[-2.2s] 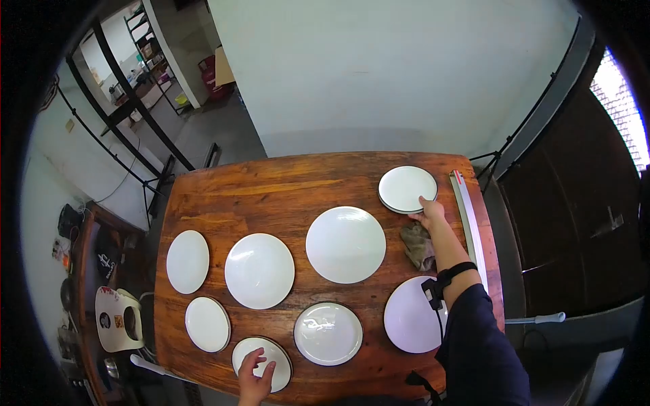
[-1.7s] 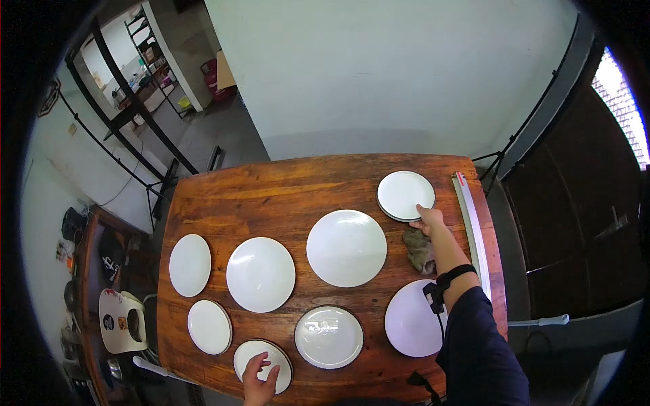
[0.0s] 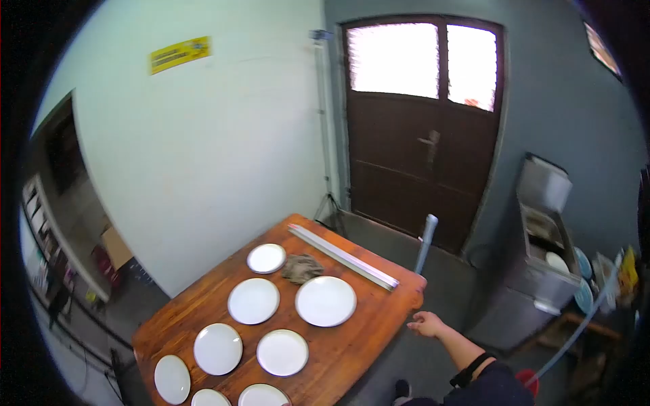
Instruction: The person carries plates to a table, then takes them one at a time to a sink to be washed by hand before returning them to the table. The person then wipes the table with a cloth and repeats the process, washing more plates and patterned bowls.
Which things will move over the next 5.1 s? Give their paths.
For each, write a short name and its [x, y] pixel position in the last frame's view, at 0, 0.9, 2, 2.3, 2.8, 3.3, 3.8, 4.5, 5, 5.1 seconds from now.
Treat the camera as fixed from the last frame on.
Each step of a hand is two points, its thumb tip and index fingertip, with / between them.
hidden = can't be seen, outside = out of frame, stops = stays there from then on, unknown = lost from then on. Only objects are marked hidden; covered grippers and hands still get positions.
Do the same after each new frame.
white dark-rimmed plate: [557, 263] [557, 263] [555, 275] [554, 273] [555, 264] [561, 251] [545, 228] [533, 238] [541, 226] [542, 222]
left hand: outside/[287, 402] [480, 332]/[474, 321] [498, 241]/[495, 235] [499, 243]/[495, 237] [510, 243]/[507, 239] [510, 240]/[508, 235] [531, 226]/[533, 222] [532, 222]/[532, 215] [540, 203]/[541, 198] [541, 207]/[541, 203]
right hand: [408, 326]/[414, 318] [548, 372]/[550, 373] [566, 277]/[567, 279] [565, 273]/[567, 276] [567, 265]/[566, 268] [573, 249]/[572, 252] [555, 226]/[554, 229] [544, 239]/[542, 241] [549, 222]/[547, 222] [547, 223]/[544, 223]

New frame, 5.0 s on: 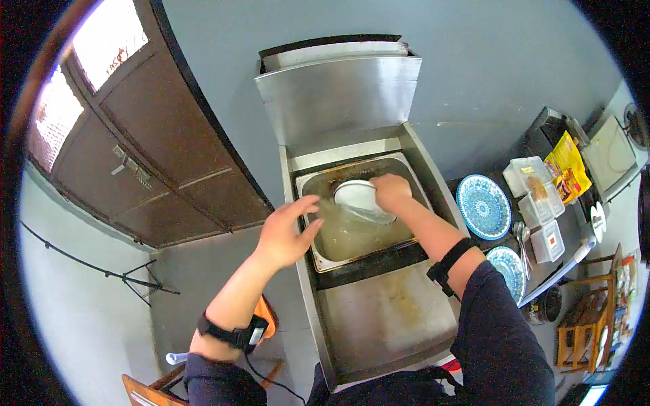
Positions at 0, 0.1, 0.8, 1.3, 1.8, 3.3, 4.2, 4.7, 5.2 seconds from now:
white dark-rimmed plate: [364, 201] [361, 207] [367, 209] [365, 209] [365, 213] [343, 233] [363, 235] [287, 370] outside
left hand: [317, 224]/[316, 199] [332, 211]/[331, 190] [344, 213]/[346, 205] [336, 212]/[342, 205] [336, 218]/[339, 211] [244, 343]/[229, 333] [232, 367]/[215, 353] unknown
right hand: [382, 192]/[377, 188] [377, 198]/[369, 194] [384, 219]/[383, 211] [386, 218]/[384, 212] [386, 220]/[384, 215] [388, 224]/[380, 213] [401, 217]/[398, 204] unknown

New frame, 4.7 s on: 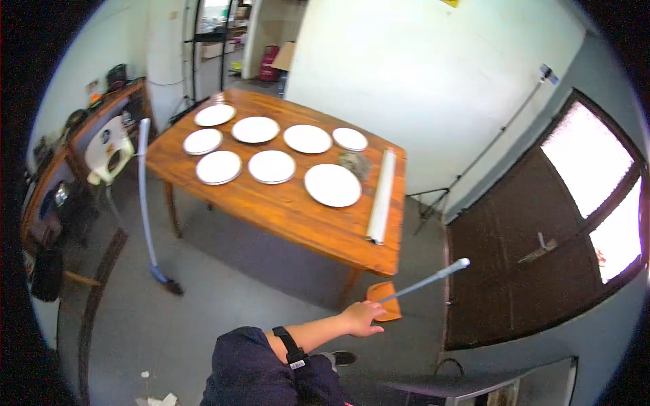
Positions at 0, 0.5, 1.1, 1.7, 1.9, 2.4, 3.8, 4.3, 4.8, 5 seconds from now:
white dark-rimmed plate: [510, 380] [486, 327] [178, 141] [193, 110] [181, 107] [172, 117] [179, 128] [182, 125] hidden hidden

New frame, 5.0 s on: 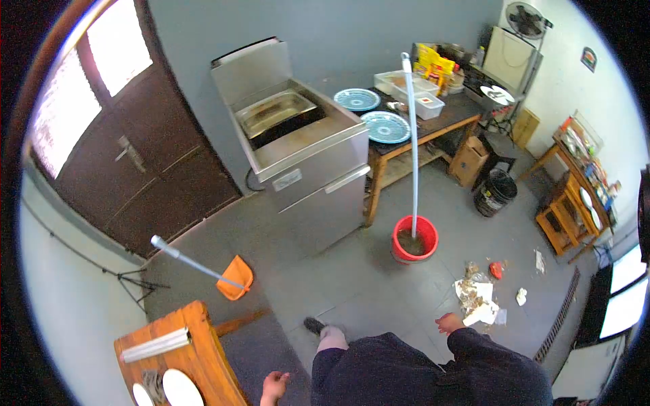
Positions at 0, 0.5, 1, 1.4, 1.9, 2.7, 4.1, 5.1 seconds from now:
blue patterned bowl: [385, 127] [385, 127] [385, 127] [383, 126] [383, 124] [379, 117] [282, 97] [274, 119]
left hand: [287, 376]/[280, 376] [302, 219]/[299, 214] [335, 152]/[333, 145] [333, 139]/[331, 134] [328, 144]/[325, 141] [328, 143]/[325, 138] [224, 156]/[220, 151] [204, 176]/[200, 173]
right hand: [436, 325]/[438, 324] [438, 274]/[439, 280] [400, 145]/[399, 149] [395, 138]/[394, 144] [394, 136]/[392, 137] [394, 129]/[390, 131] [295, 88]/[294, 92] [284, 112]/[285, 114]

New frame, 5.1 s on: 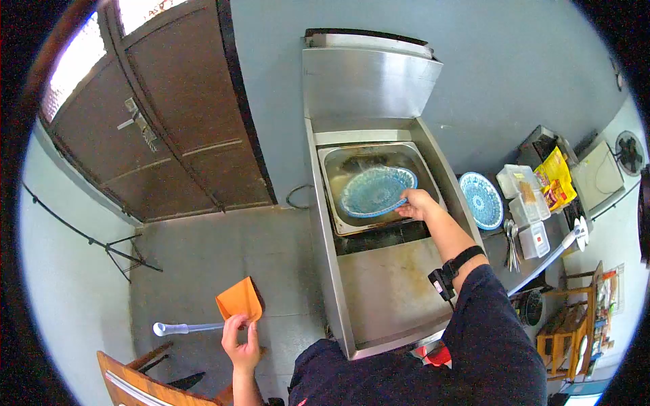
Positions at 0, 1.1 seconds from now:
left hand: [252, 324]/[245, 317] [265, 321]/[259, 314]

